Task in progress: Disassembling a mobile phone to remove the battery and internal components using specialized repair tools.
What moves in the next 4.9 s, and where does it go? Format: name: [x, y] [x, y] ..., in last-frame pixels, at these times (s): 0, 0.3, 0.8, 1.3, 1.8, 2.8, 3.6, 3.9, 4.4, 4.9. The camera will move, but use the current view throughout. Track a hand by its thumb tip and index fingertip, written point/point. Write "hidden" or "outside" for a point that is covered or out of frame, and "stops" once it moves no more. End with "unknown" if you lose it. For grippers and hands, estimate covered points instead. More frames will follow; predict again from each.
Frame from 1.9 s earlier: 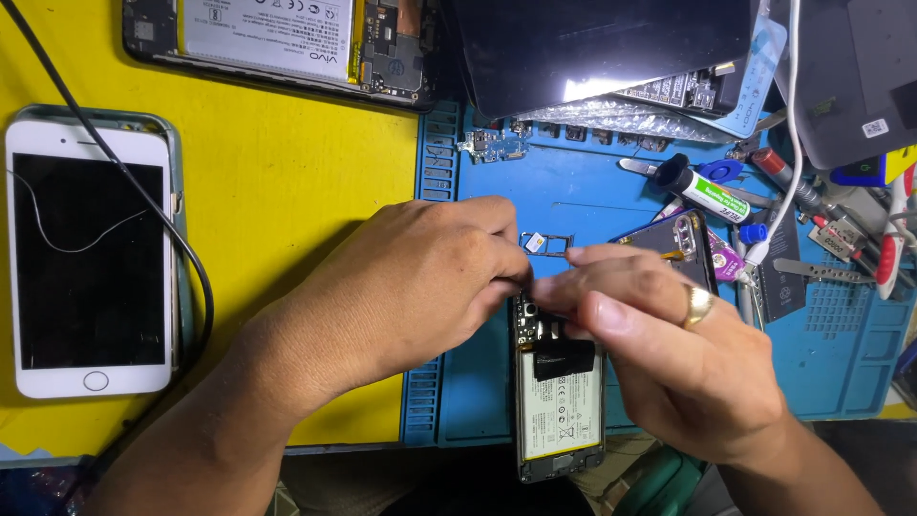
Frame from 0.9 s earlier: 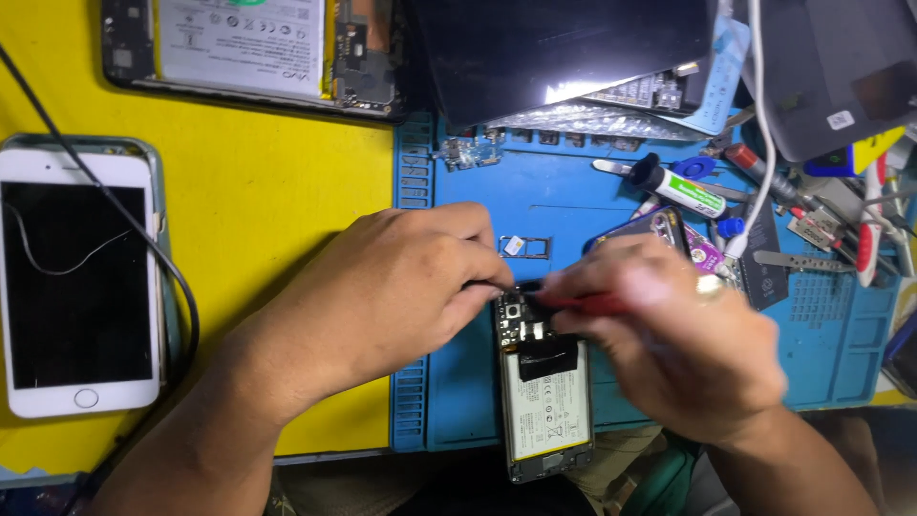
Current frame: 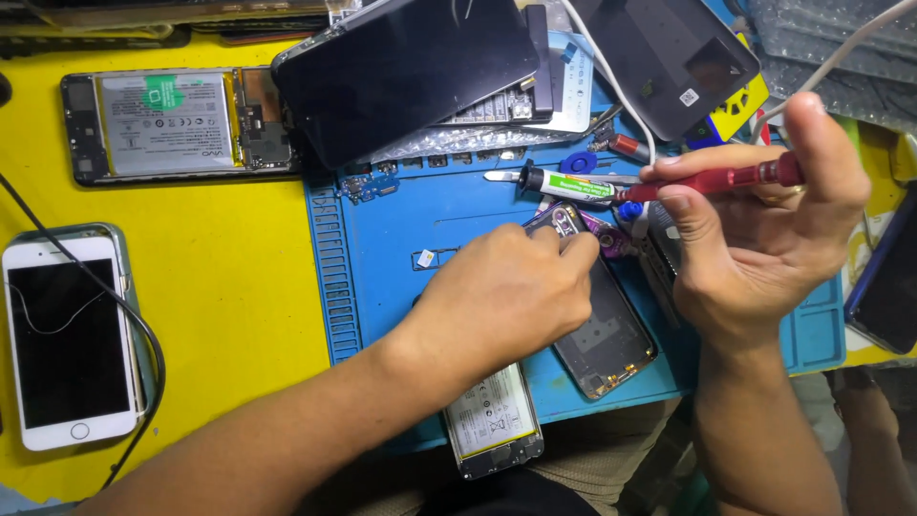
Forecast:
red precision screwdriver: [716, 181] [659, 272] [536, 353] [514, 363] [493, 349] [481, 347] [485, 346] [491, 346] [561, 349] [661, 365]
opened phone with exposed battery: [486, 394] [486, 394] [478, 375] [478, 376] [474, 373] [474, 373] [476, 372] [475, 373] [480, 380] [484, 382]
left hand: [553, 270]/[552, 292] [494, 276]/[478, 267] [468, 336]/[458, 333] [453, 341]/[463, 341] [443, 319]/[455, 311] [434, 330]/[452, 312] [439, 329]/[452, 310] [439, 330]/[451, 314] [470, 305]/[465, 315] [551, 280]/[547, 303]
right hand: [673, 175]/[800, 112] [629, 282]/[728, 229] [540, 366]/[557, 339] [536, 368]/[525, 357] [497, 363]/[496, 341] [487, 353]/[477, 349] [480, 360]/[482, 352] [487, 359]/[480, 355] [574, 351]/[537, 358] [636, 371]/[730, 362]

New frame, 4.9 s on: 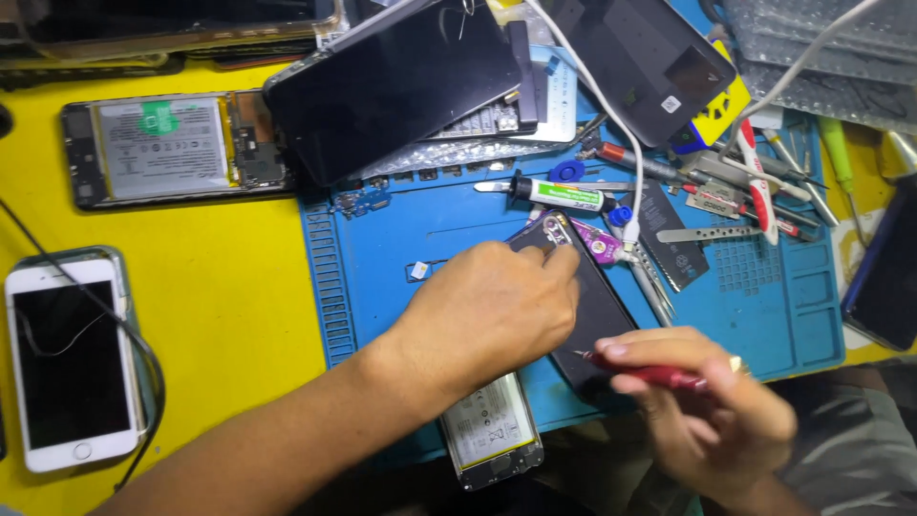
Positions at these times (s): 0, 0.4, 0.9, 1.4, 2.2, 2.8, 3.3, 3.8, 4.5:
red precision screwdriver: [652, 374] [535, 390] [449, 388] [457, 391] [419, 372] [415, 375] [452, 372] [743, 283] [704, 319]
opened phone with exposed battery: [484, 401] [484, 401] [472, 389] [468, 387] [460, 388] [453, 389] [451, 387] [486, 401] [486, 401]
left hand: [543, 291]/[541, 314] [436, 348]/[415, 341] [418, 368]/[408, 360] [403, 365]/[412, 364] [410, 351]/[418, 342] [410, 353]/[408, 345] [410, 349]/[414, 343] [512, 329]/[517, 347] [523, 287]/[505, 276]
right hand: [629, 381]/[716, 370] [524, 396]/[554, 389] [451, 394]/[449, 394] [459, 410]/[435, 380] [432, 394]/[412, 383] [438, 391]/[405, 385] [435, 397]/[418, 372] [707, 275]/[829, 247] [671, 316]/[796, 288]

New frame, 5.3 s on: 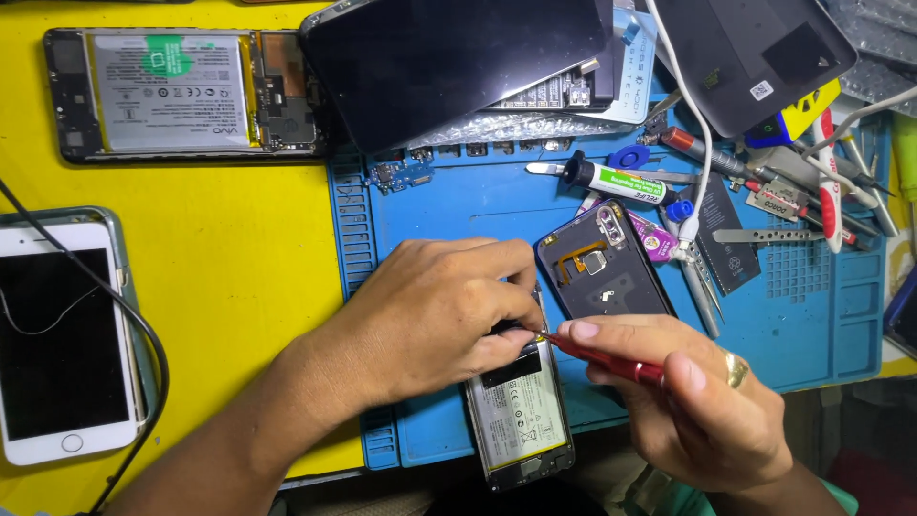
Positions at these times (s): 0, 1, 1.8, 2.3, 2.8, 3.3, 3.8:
red precision screwdriver: [619, 364] [585, 316] [557, 309] [559, 290] [596, 323] [600, 329] hidden
left hand: [526, 334]/[531, 330] [484, 293]/[528, 293] [485, 295]/[525, 297] [493, 284]/[521, 282] [438, 274]/[451, 260] [435, 257]/[456, 241] [467, 243]/[473, 250]
right hand: [630, 373]/[641, 348] [603, 334]/[622, 315] [587, 324]/[584, 300] [551, 307]/[568, 244] [573, 328]/[566, 277] [570, 337]/[563, 291] [558, 346]/[563, 321]

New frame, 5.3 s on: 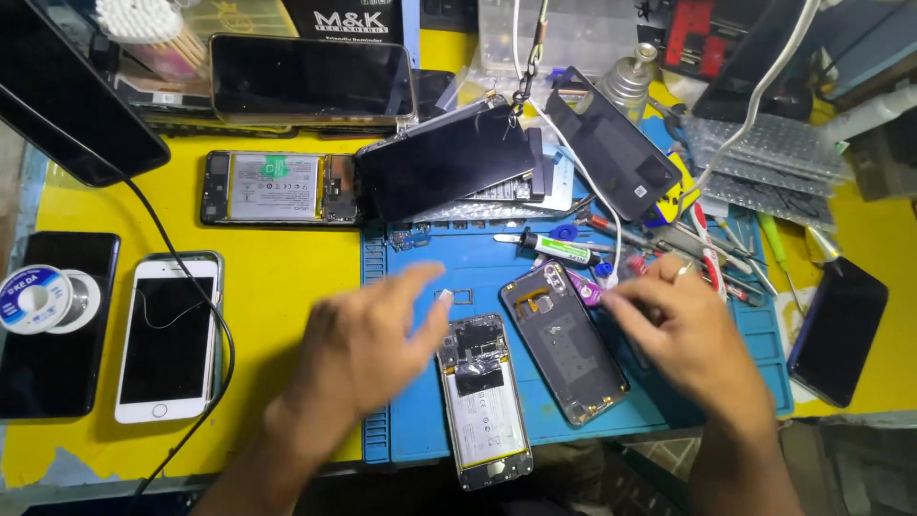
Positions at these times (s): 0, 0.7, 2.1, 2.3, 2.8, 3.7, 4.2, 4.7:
red precision screwdriver: [636, 267] [607, 276] [539, 260] [536, 258] [540, 262] [542, 257] [543, 249] [599, 212]
opened phone with exposed battery: [483, 401] [487, 407] [511, 394] stops
phone back cover with orange flex cable: [563, 343] [554, 323] [501, 322] [499, 321] [501, 322] [505, 319] [513, 314] [529, 315]
left hand: [445, 308]/[444, 275] [521, 419]/[522, 392] [470, 365]/[466, 360] [474, 363]/[463, 365] [468, 353]/[464, 369] [526, 444]/[532, 378] [491, 346]/[494, 347] [504, 325]/[494, 331]
right hand: [610, 307]/[608, 304] [585, 314]/[594, 305] [522, 289]/[534, 278] [519, 287]/[531, 277] [520, 287]/[534, 281] [524, 284]/[536, 276] [527, 278]/[544, 270] [601, 244]/[580, 225]

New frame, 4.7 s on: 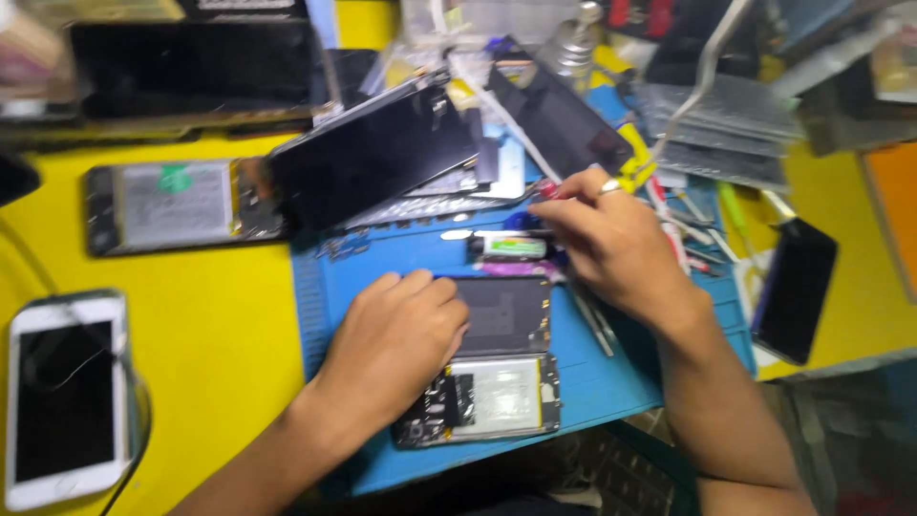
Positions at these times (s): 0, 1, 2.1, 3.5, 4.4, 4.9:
red precision screwdriver: [550, 192] [527, 227] [527, 227] [527, 227] [552, 214] [623, 256]
tiny silver metal bracket: hidden [443, 313] [411, 358] hidden hidden hidden
left hand: [460, 326]/[450, 335] [446, 316]/[452, 250] [342, 203]/[336, 230] [402, 293]/[391, 312] [435, 326]/[439, 335] [455, 295]/[442, 296]
right hand: [556, 227]/[532, 208] [460, 318]/[459, 310] [424, 362]/[426, 355] [488, 451]/[466, 430] [556, 228]/[570, 227] [631, 273]/[621, 277]

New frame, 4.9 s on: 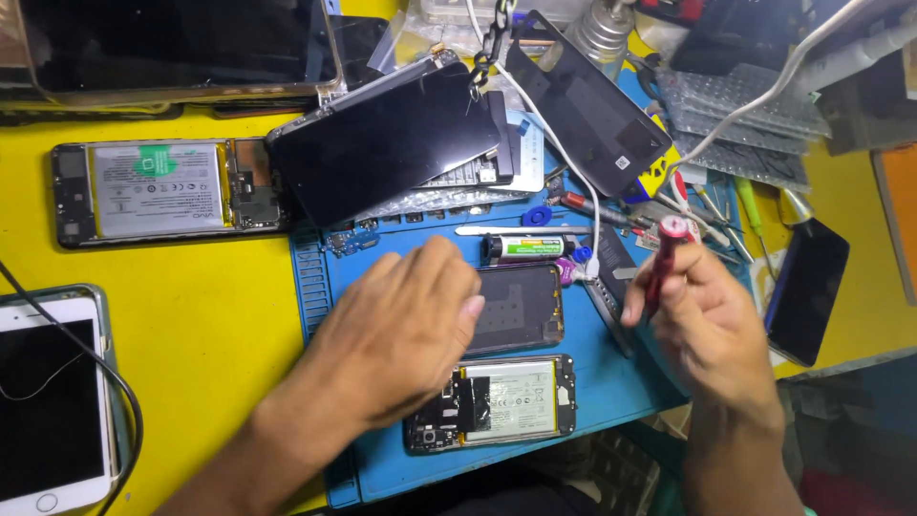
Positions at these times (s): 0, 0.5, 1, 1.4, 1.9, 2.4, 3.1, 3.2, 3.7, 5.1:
red precision screwdriver: [662, 268] [538, 383] [509, 375] [517, 380] [484, 387] [481, 391] [458, 377] [454, 375] [455, 370] [612, 263]
phone back cover with orange flex cable: [502, 308] [502, 308] [502, 308] [502, 308] [502, 308] [502, 308] [502, 308] [502, 308] [480, 307] [478, 304]
left hand: [481, 306]/[464, 305] [454, 377]/[451, 372] [445, 361]/[436, 366] [451, 370]/[444, 372] [442, 367]/[435, 384] [439, 365]/[433, 386] [393, 276]/[400, 279] [388, 270]/[395, 275] [397, 297]/[397, 280] [398, 372]/[416, 262]
right hand: [666, 285]/[653, 287] [517, 391]/[574, 321] [504, 394]/[556, 330] [497, 392]/[519, 363] [510, 396]/[480, 376] [508, 407]/[476, 382] [489, 399]/[488, 370] [497, 393]/[484, 363] [497, 385]/[477, 357] [575, 336]/[584, 305]

